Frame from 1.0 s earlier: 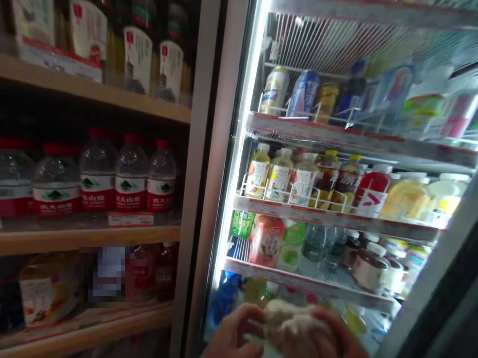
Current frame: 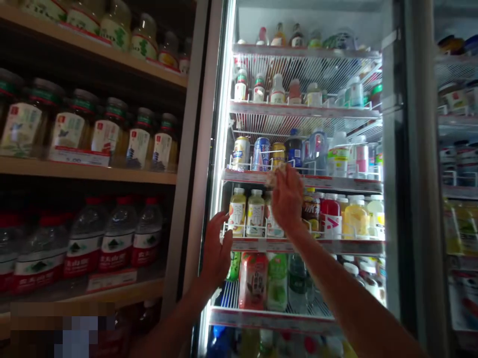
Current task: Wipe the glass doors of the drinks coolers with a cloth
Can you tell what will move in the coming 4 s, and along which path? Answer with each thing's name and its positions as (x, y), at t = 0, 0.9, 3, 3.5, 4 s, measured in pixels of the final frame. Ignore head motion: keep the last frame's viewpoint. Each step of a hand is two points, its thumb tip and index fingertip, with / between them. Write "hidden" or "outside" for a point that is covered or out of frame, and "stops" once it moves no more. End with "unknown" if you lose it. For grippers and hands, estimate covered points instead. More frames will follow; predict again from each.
beige cleaning cloth: (278, 178) (231, 184) hidden hidden hidden
left hand: (229, 232)/(230, 220) (237, 200)/(239, 185) unknown
right hand: (267, 210)/(262, 190) (286, 218)/(283, 201) unknown

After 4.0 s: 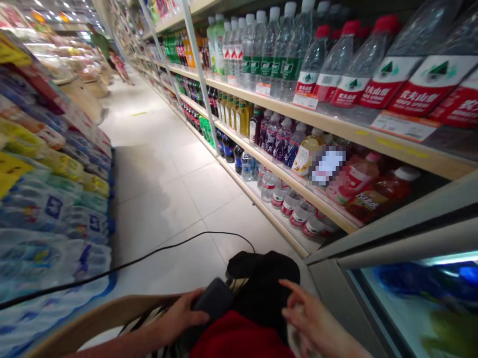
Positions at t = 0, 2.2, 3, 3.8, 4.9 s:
beige cleaning cloth: (299, 336) outside hidden outside outside
dark gray power bank: (211, 303) outside hidden outside hidden
black and white striped pouch: (149, 323) (316, 355) (333, 351) (342, 353) (310, 351)
left hand: (211, 327)/(219, 304) (322, 325)/(330, 318) (343, 329)/(333, 331) (334, 325)/(320, 321) (315, 316)/(324, 328)
right hand: (287, 315)/(282, 290) outside unknown

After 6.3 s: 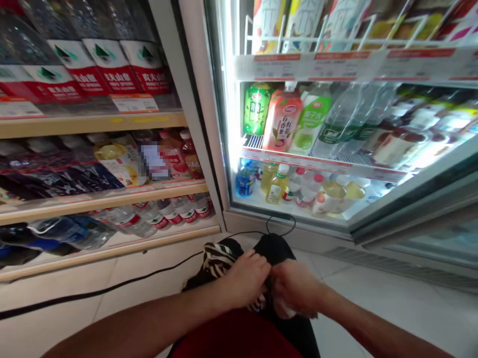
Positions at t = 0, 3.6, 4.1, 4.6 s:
beige cleaning cloth: (282, 304) outside (398, 66) hidden
left hand: (258, 282)/(258, 274) outside (411, 26)/(397, 24) outside

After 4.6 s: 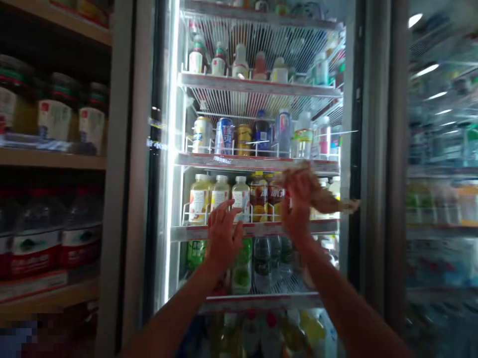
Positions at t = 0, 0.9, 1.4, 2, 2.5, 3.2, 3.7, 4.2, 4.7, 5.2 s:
beige cleaning cloth: (314, 191) (252, 210) (251, 205) (251, 199) (170, 182) (261, 197) (259, 211) (249, 217) (183, 199) (154, 217)
left hand: (236, 222)/(240, 213) (258, 211)/(263, 215) (226, 227)/(222, 207) (261, 241)/(263, 214) (197, 196)/(204, 180) (257, 219)/(268, 207) (248, 223)/(261, 210) (236, 227)/(245, 213) (213, 216)/(212, 198) (191, 225)/(182, 207)
right hand: (294, 198)/(289, 180) (263, 232)/(254, 220) unknown

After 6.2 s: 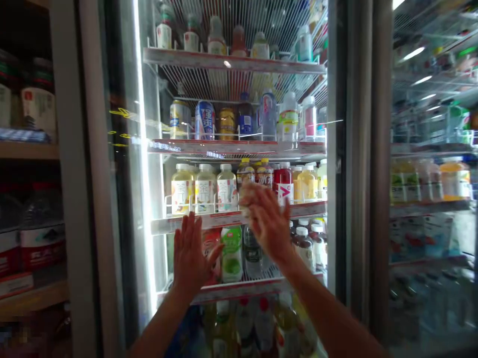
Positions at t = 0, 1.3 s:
beige cleaning cloth: (251, 199) (298, 196)
left hand: (223, 244)/(202, 220) (219, 249)/(213, 227)
right hand: (259, 215)/(257, 209) (273, 226)/(272, 204)

